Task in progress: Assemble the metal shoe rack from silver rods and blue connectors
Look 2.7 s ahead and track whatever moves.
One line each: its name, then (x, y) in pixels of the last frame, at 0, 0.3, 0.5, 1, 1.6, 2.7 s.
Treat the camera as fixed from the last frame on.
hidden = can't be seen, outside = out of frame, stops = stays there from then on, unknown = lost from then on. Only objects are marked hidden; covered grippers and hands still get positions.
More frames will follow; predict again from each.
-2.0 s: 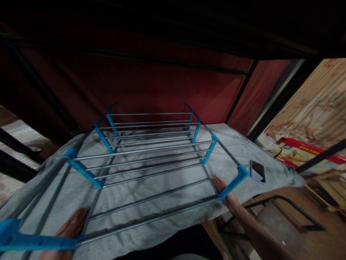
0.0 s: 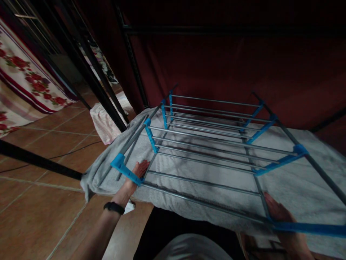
silver metal rod: (199, 182) (199, 182) (199, 182) (199, 182) (196, 180) (205, 192)

